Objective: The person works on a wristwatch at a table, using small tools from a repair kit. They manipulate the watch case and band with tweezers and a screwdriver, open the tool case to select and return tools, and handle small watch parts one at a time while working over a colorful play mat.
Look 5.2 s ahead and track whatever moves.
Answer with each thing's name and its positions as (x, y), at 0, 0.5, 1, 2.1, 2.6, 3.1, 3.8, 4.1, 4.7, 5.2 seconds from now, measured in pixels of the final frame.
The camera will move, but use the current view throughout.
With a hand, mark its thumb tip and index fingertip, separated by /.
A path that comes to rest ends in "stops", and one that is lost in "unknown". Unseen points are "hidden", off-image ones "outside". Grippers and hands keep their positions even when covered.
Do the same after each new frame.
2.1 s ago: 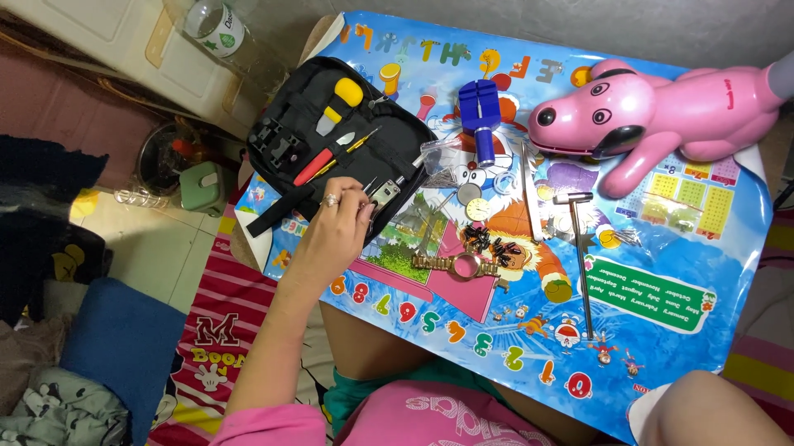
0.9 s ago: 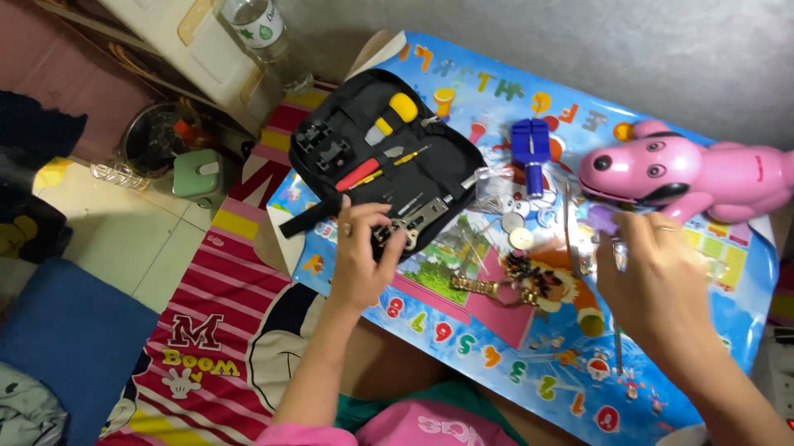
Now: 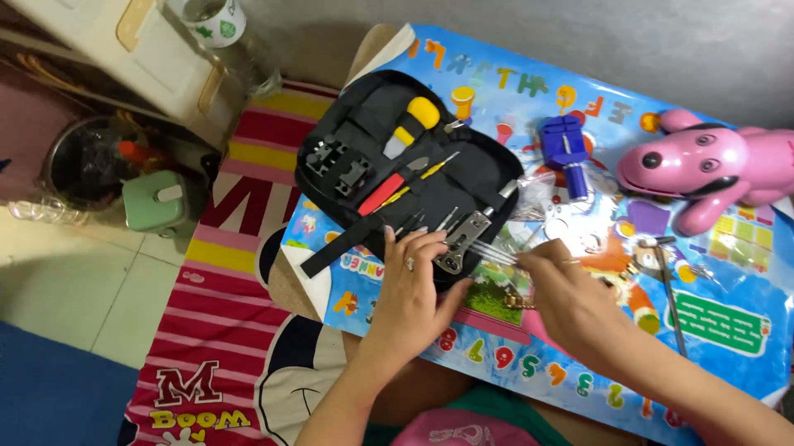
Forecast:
metal tweezers: (499, 255) (462, 250) (460, 255) (467, 258) (464, 258) (463, 245) (572, 270) (655, 245) (633, 247) (637, 236)
left hand: (469, 282)/(448, 253) (463, 284)/(433, 262) (455, 276)/(430, 255) (457, 278)/(440, 241) (456, 278)/(440, 241) (456, 280)/(440, 243) (600, 298)/(586, 286) (624, 252)/(612, 247) (595, 228)/(588, 223) (543, 246)/(558, 240)
right hand: (543, 285)/(523, 254) (496, 274)/(472, 234) (493, 270)/(475, 246) (501, 275)/(477, 241) (502, 277)/(475, 246) (499, 260)/(479, 237) (610, 300)/(595, 284) (673, 273)/(666, 252) (640, 242)/(640, 229) (640, 247)/(646, 229)

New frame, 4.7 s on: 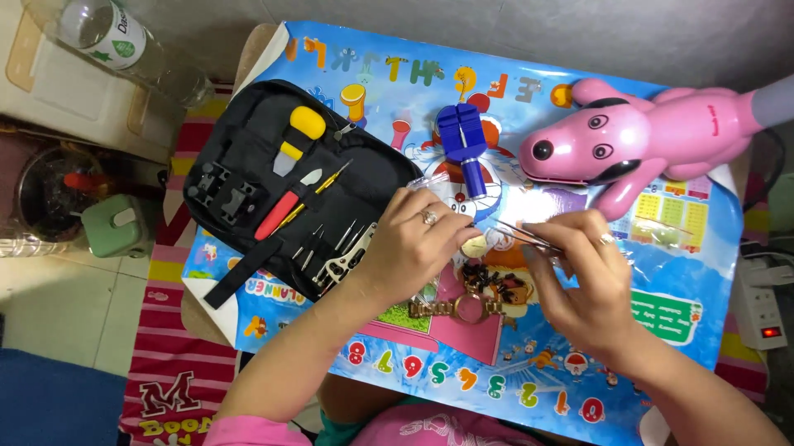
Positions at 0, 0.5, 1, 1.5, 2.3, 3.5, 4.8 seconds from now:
metal tweezers: (531, 239) (546, 219) (553, 225) (536, 244) (541, 274) (481, 294) (551, 298)
left hand: (478, 227)/(472, 222) (435, 250)/(450, 241) (417, 249)/(419, 228) (409, 248)/(411, 239) (423, 250)/(416, 240) (412, 243)/(413, 241) (417, 254)/(407, 248)
right hand: (532, 236)/(528, 222) (547, 235)/(549, 215) (550, 241)/(561, 226) (534, 257)/(529, 231) (508, 284)/(507, 271) (469, 294)/(465, 287) (511, 290)/(516, 282)

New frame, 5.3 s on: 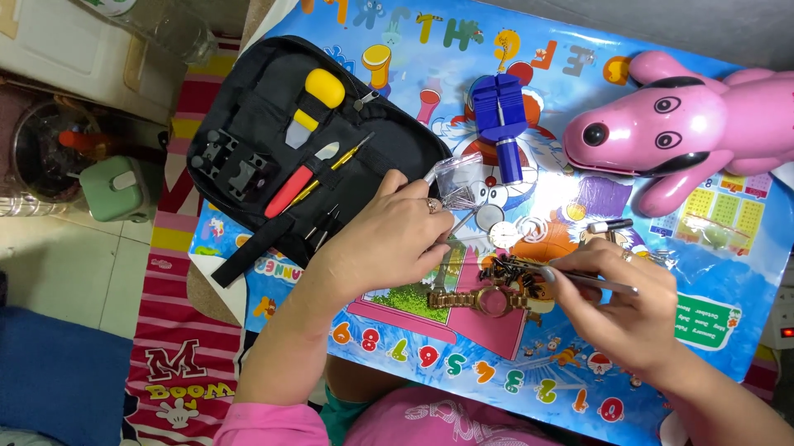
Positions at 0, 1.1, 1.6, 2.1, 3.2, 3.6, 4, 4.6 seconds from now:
metal tweezers: (577, 276) (582, 315) (611, 299) (569, 292) (591, 296) (569, 287) (590, 283) (576, 279)
tiny metal bit: hidden (481, 281) (484, 268) (475, 274) (316, 290) (321, 275) (298, 282) (312, 271)
left hand: (443, 246)/(431, 240) (487, 295)/(482, 278) (478, 275)/(477, 262) (466, 277)/(464, 264) (316, 298)/(309, 292) (317, 280)/(311, 275) (296, 288)/(276, 293) (314, 277)/(293, 271)
right hand: (549, 277)/(554, 269) (562, 316)/(571, 309) (581, 289)/(593, 280) (545, 288)/(549, 284) (565, 291)/(578, 283) (547, 280)/(556, 276) (571, 275)/(581, 270) (541, 294)/(537, 292)

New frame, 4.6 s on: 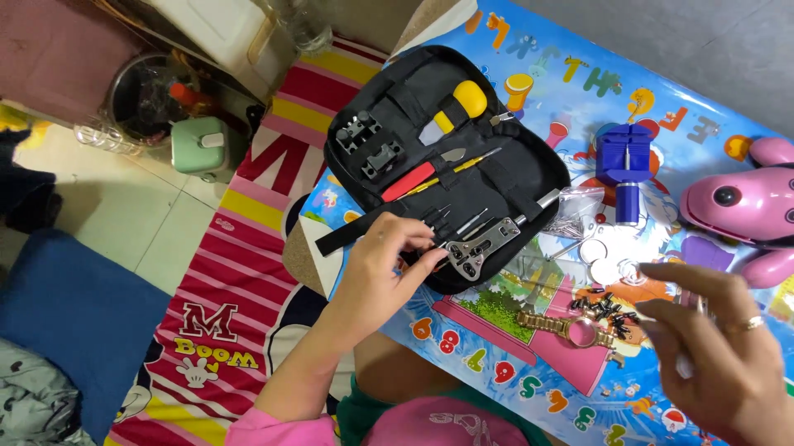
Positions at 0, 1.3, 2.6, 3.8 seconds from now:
left hand: (441, 255)/(428, 243) (467, 245)/(473, 245) (473, 261)/(472, 251) (469, 260)/(467, 252)
right hand: (653, 319)/(650, 316) (693, 320)/(700, 315) (580, 279)/(558, 267) (491, 248)/(487, 256)

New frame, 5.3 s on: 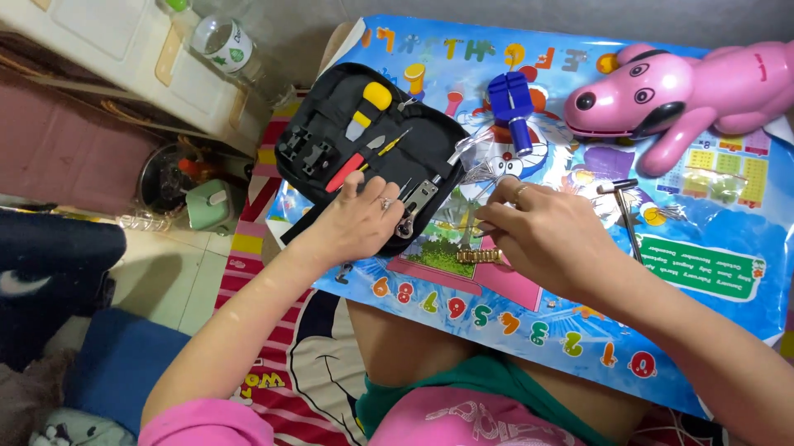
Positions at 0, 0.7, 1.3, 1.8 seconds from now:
left hand: (396, 209)/(387, 212) (383, 198)/(369, 209) (400, 220)/(393, 235) (395, 238)/(397, 235)
right hand: (496, 227)/(483, 221) (422, 208)/(418, 200) (427, 202)/(416, 195) (435, 209)/(421, 193)

